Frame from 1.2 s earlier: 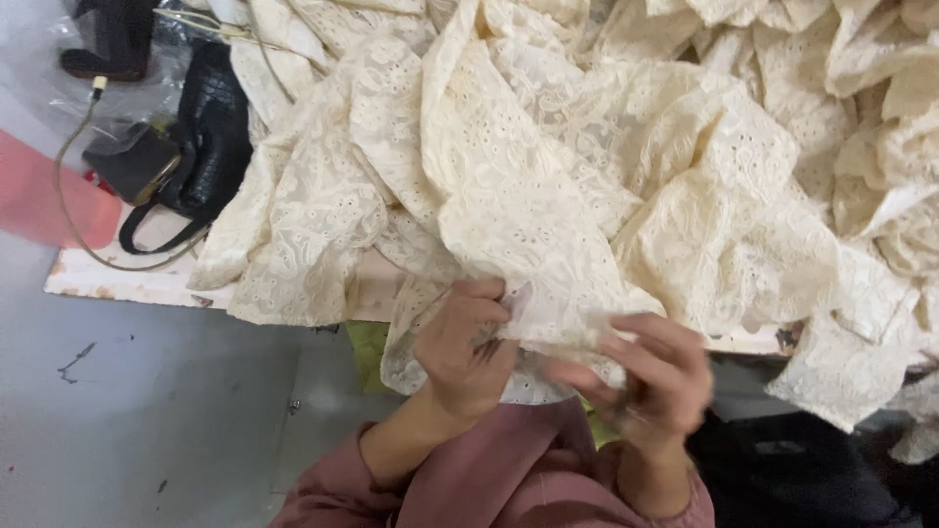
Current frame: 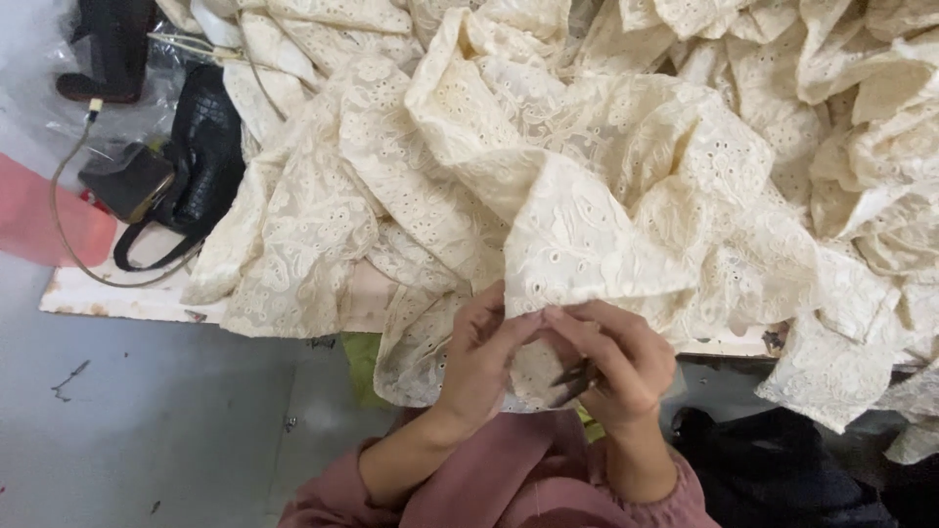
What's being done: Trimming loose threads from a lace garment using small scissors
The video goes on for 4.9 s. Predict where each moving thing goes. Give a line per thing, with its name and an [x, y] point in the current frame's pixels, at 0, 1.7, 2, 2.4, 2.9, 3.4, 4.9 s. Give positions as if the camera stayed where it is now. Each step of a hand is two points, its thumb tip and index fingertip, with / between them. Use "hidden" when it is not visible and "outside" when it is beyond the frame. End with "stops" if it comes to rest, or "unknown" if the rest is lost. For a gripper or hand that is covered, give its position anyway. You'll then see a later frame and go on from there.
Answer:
cream lace garment: [565, 257] [548, 260] [554, 265] [524, 277] [521, 277] [535, 272] [536, 242]
small black thread scissors: [578, 381] [731, 368] [636, 362] [703, 407] [633, 363] [701, 365] [676, 313]
left hand: [547, 310]/[554, 293] [540, 298]/[557, 305] [543, 305]/[542, 309] [468, 324]/[445, 313] [460, 341]/[456, 314] [420, 301]/[408, 297] [524, 150]/[573, 99]
right hand: [542, 322]/[553, 317] [654, 337]/[648, 353] [587, 345]/[610, 296] [633, 378]/[639, 361] [602, 325]/[596, 325] [691, 312]/[696, 328] [635, 312]/[617, 282]

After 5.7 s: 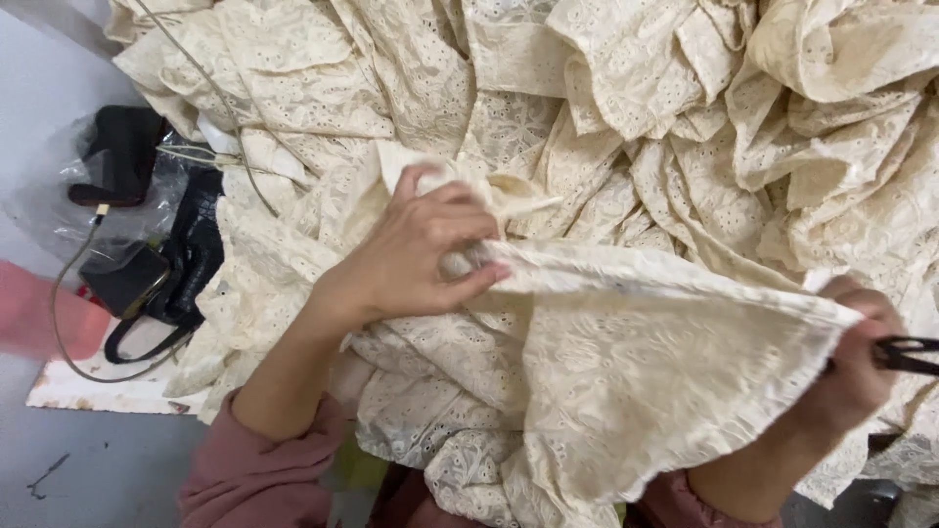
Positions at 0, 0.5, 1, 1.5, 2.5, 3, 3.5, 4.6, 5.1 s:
cream lace garment: [572, 337] [476, 369] [477, 386] [465, 383] [495, 402] [479, 387] [500, 411] [507, 382] [521, 401]
small black thread scissors: [907, 355] [703, 346] [640, 374] [639, 420] [735, 388] [618, 436] [630, 422] [626, 448] [636, 456]
left hand: [508, 269]/[499, 252] [216, 311]/[195, 311] [456, 401]/[474, 394] [517, 437]/[522, 450] [480, 415]/[472, 435] [501, 445]/[507, 446] [495, 427]/[495, 465] [535, 449]/[512, 440] [513, 453]/[514, 408]
right hand: [853, 308]/[834, 327] [662, 346]/[657, 336] [584, 372]/[587, 368] [597, 391]/[587, 410] [680, 353]/[683, 366] [583, 389]/[584, 377] [585, 411]/[580, 417] [567, 427]/[554, 427] [619, 491]/[641, 430]

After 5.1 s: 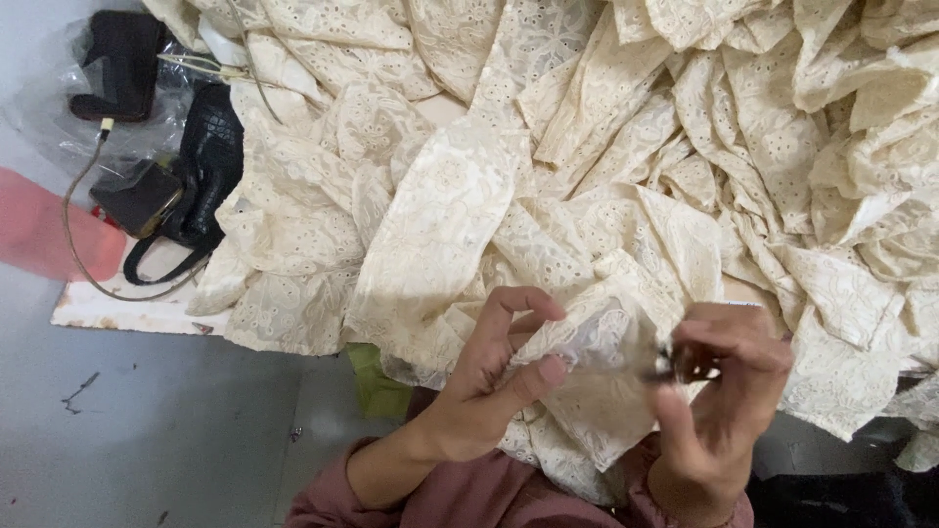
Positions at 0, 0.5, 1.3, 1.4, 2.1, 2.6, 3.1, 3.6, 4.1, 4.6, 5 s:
small black thread scissors: [687, 364] [653, 355] [708, 400] [782, 499] [659, 400] [654, 399] [607, 347] [692, 478] [590, 345] [622, 371] [718, 430]
left hand: [557, 358]/[556, 316] [567, 370]/[572, 329] [556, 350]/[573, 273] [543, 337]/[546, 251] [549, 323]/[536, 228] [545, 319]/[512, 220] [547, 321]/[507, 219] [546, 315]/[519, 219] [549, 311]/[528, 219] [554, 314]/[534, 221] [539, 308]/[518, 216]
right hand: [666, 398]/[692, 340] [639, 360]/[662, 342] [655, 395]/[646, 385] [718, 480]/[720, 479] [606, 384]/[618, 330] [634, 422]/[644, 372] [596, 349]/[615, 339] [616, 416]/[640, 428] [583, 355]/[594, 336] [595, 381]/[615, 338] [652, 425]/[656, 408]

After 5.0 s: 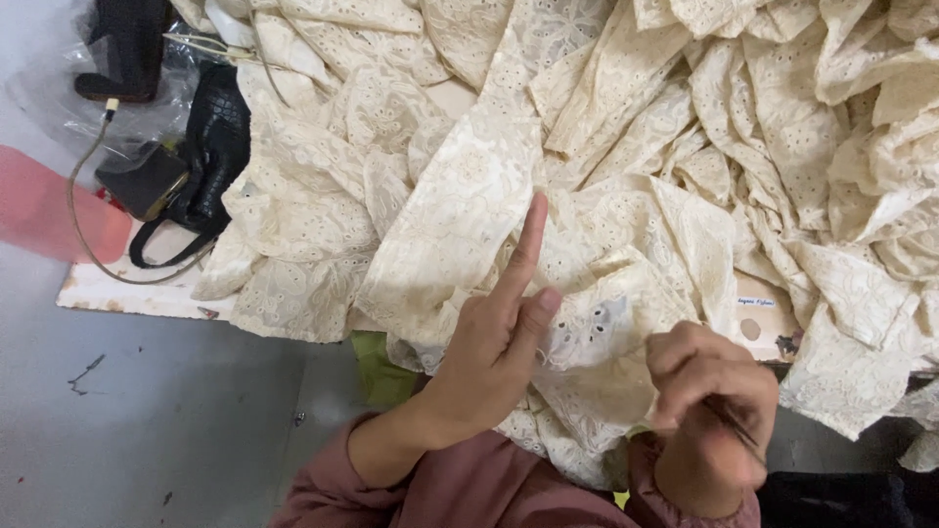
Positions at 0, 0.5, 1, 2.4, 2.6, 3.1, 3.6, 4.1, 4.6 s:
cream lace garment: [572, 293] [573, 291] [570, 298] [551, 309] [560, 309] [563, 306] [563, 295] [563, 298] [568, 291]
small black thread scissors: [734, 425] [601, 345] [792, 462] [668, 305] [670, 387] [657, 417] [596, 327] [595, 333] [648, 376]
left hand: [555, 296]/[536, 203] [568, 308]/[550, 213] [548, 290]/[524, 201] [526, 321]/[510, 327] [549, 331]/[551, 324] [562, 329]/[558, 321] [557, 328]/[551, 328] [557, 329]/[553, 328] [569, 318]/[565, 328]
right hand: [665, 419]/[670, 402] [610, 361]/[616, 336] [692, 416]/[700, 426] [628, 280]/[635, 279] [621, 326]/[631, 304] [614, 373]/[602, 374] [588, 332]/[618, 324] [597, 336]/[616, 330] [604, 329]/[605, 326]

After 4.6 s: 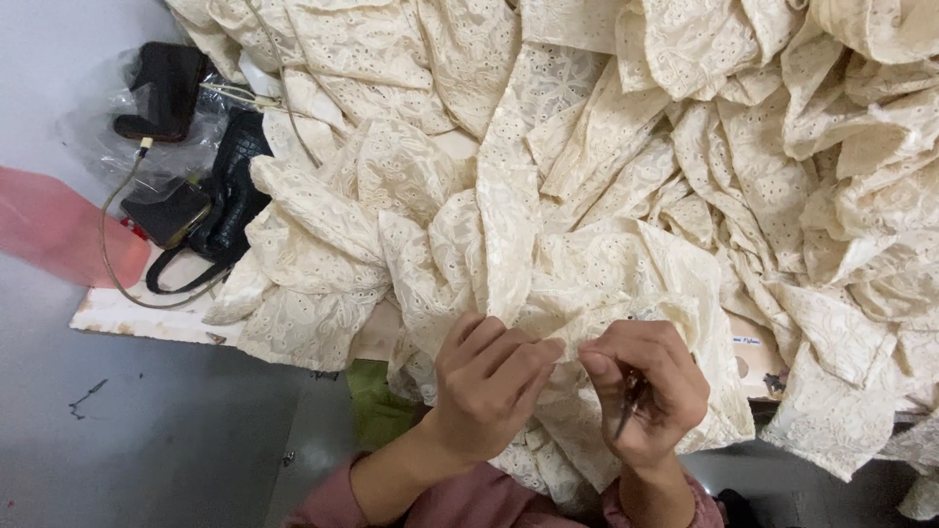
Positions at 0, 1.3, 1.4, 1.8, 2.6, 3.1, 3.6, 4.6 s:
cream lace garment: [558, 320] [561, 319] [563, 316] [565, 314] [571, 312] [573, 305] [564, 315] [547, 314]
small black thread scissors: [631, 399] [598, 353] [596, 352] [613, 354] [640, 339] [600, 333] [630, 341] [624, 366]
left hand: [558, 344]/[555, 354] [545, 320]/[539, 358] [550, 319]/[545, 351] [556, 323]/[532, 355] [546, 317]/[531, 354] [552, 321]/[534, 357] [527, 314]/[514, 339] [459, 321]/[488, 301]
right hand: [590, 355]/[592, 353] [593, 367]/[614, 344] [600, 360]/[615, 345] [599, 330]/[581, 325] [634, 368]/[649, 319] [603, 341]/[607, 326] [606, 315]/[605, 301] [607, 316]/[610, 318]

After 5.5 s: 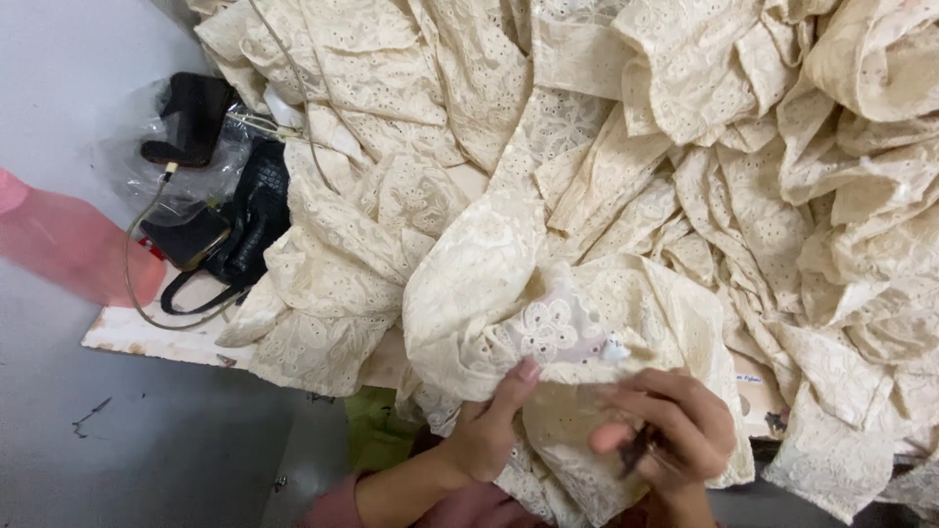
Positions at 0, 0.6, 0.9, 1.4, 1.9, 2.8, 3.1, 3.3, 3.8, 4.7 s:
small black thread scissors: [638, 444] [669, 456] [648, 385] [607, 391] [602, 393] [589, 387] [605, 392] [639, 409] [649, 449] [617, 387]
left hand: [524, 375]/[539, 351] [527, 377]/[543, 381] [544, 389]/[506, 432] [553, 391]/[548, 406] [553, 393]/[562, 370] [555, 394]/[570, 374] [554, 396]/[572, 390] [531, 382]/[532, 393] [541, 368]/[557, 441] [573, 402]/[589, 365]
right hand: [593, 417]/[614, 379] [633, 453]/[641, 433] [633, 402]/[665, 360] [613, 400]/[619, 380] [597, 407]/[605, 381] [593, 396]/[595, 383] [619, 407]/[620, 393] [618, 393]/[655, 369] [601, 421]/[625, 389] [614, 394]/[633, 377]

